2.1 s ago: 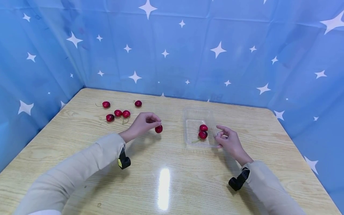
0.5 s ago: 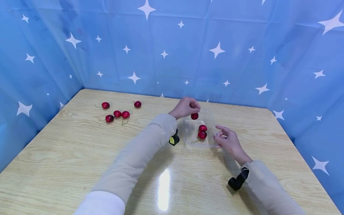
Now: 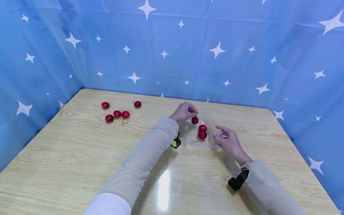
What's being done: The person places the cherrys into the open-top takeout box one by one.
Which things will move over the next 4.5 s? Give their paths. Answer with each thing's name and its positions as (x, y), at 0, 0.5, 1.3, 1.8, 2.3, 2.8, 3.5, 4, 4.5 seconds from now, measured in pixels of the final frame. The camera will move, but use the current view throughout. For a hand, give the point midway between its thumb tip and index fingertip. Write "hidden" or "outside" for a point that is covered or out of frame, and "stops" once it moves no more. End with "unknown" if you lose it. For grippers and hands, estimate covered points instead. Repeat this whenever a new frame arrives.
left hand: (201, 114) (202, 115) (198, 109) (186, 110) (167, 109) (145, 114) (130, 121) (129, 123) (128, 124)

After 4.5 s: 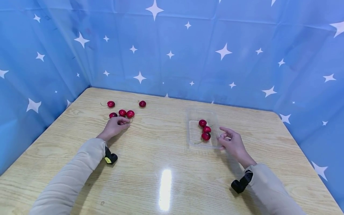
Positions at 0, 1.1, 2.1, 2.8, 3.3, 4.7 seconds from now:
pair of red cherries: (126, 113) (127, 115) (126, 115) (127, 115) (132, 118) (151, 125)
left hand: (133, 123) (133, 124) (131, 123) (134, 121) (135, 117) (156, 115)

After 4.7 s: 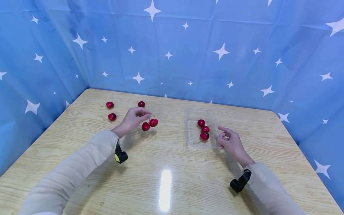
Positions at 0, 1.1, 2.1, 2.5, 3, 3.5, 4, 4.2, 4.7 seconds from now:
pair of red cherries: (149, 125) (174, 125) (186, 119) (194, 121) (198, 125) (199, 125) (198, 128) stops
left hand: (155, 115) (182, 116) (195, 109) (202, 111) (202, 115) (202, 118) (204, 119) (203, 119) (202, 115)

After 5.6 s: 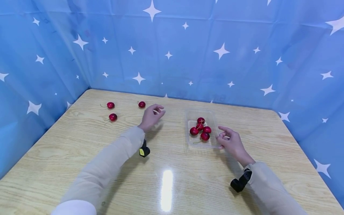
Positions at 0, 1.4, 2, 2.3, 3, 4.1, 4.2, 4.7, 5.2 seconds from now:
left hand: (169, 110) (113, 111) (109, 115) (109, 116) (108, 115) (108, 113) (109, 113) (112, 113) (120, 113)

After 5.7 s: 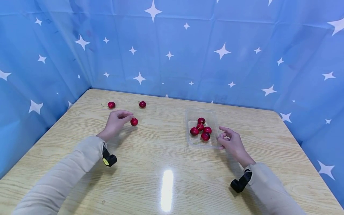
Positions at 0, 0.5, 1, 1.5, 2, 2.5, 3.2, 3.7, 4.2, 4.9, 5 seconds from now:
red cherry: (134, 122) (151, 128) (167, 130) (185, 121) (190, 113) (194, 117) (196, 119) (195, 120) stops
left hand: (137, 115) (154, 122) (173, 125) (192, 115) (199, 107) (202, 110) (204, 113) (203, 114) (203, 113) (190, 105) (184, 104)

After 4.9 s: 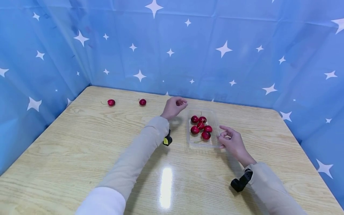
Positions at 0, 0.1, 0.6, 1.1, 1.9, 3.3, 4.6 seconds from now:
red cherry: (111, 103) (111, 103) (111, 103) (111, 103) (111, 103) (110, 104) (127, 107)
left hand: (191, 103) (185, 102) (146, 98) (112, 96) (105, 102) (107, 105) (128, 104)

